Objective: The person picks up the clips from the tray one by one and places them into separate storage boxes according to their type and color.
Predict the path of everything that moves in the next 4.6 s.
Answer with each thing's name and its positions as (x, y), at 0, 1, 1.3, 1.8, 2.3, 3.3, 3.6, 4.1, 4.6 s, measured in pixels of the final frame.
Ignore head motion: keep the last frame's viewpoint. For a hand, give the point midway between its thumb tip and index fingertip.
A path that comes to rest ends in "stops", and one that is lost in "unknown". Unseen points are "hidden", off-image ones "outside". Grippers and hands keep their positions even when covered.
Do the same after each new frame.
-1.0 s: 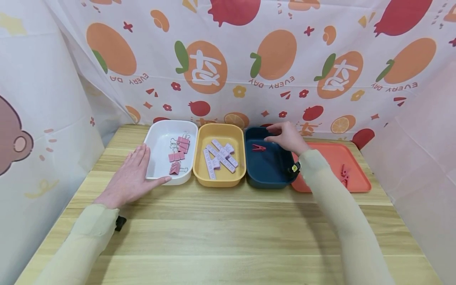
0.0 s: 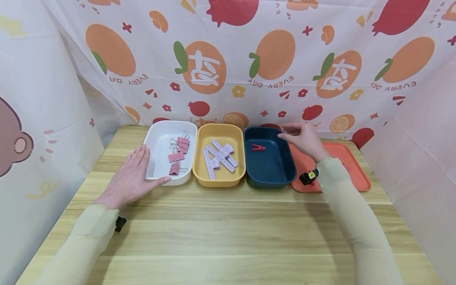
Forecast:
right hand: (269, 130) (282, 133) (286, 133) (294, 136) (301, 141) (305, 154) (305, 159) (305, 165) (305, 171)

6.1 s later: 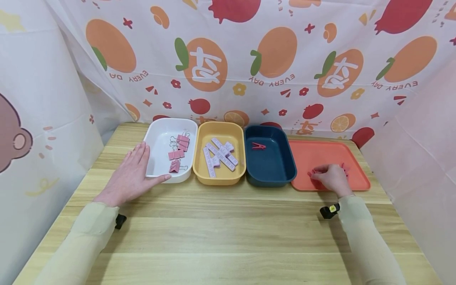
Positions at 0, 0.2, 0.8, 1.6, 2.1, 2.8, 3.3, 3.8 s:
red clothespin: (312, 174) (312, 172) (312, 170) (312, 164) (312, 160) (310, 154) (305, 150) (298, 148)
right hand: (302, 173) (302, 172) (300, 170) (301, 165) (301, 162) (298, 155) (293, 150) (287, 147)

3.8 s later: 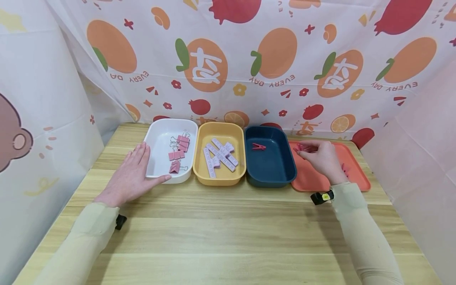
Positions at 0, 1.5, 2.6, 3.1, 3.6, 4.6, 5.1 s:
red clothespin: (299, 148) (280, 141) (266, 141) (262, 142) (256, 156) stops
right hand: (287, 147) (268, 140) (252, 141) (250, 142) (248, 142) (258, 139) (265, 138)

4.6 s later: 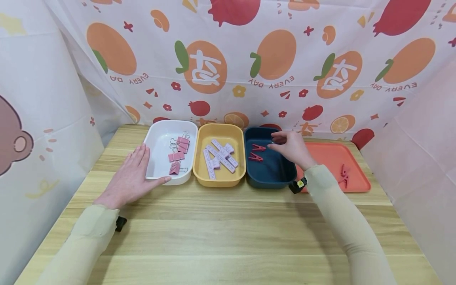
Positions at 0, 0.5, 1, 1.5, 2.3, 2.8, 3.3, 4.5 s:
right hand: (258, 140) (265, 139) (271, 138) (279, 138) (291, 136) (298, 136) (304, 137) (322, 144)

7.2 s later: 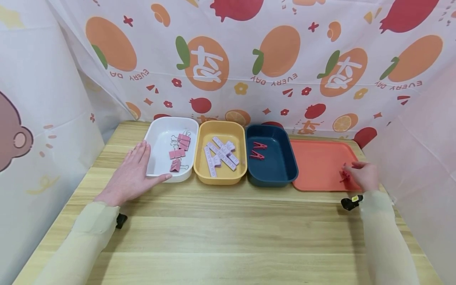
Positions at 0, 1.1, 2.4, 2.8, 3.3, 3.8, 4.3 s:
red clothespin: (346, 169) (346, 167) (345, 162) (344, 158) (341, 155) (337, 152) (333, 149)
right hand: (338, 165) (335, 167) (336, 163) (335, 160) (332, 156) (327, 153) (322, 150)

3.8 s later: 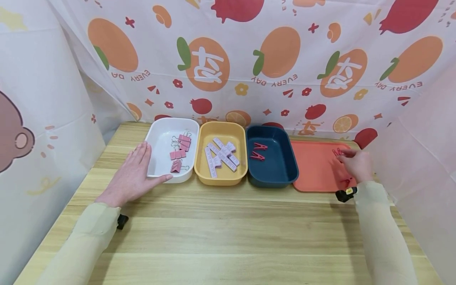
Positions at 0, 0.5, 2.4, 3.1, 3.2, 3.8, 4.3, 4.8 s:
red clothespin: (338, 153) (334, 150) (321, 144) (314, 143) (313, 143) (304, 143) (295, 145) (287, 147)
right hand: (328, 154) (322, 151) (311, 144) (303, 143) (303, 143) (294, 143) (286, 145) (277, 147)

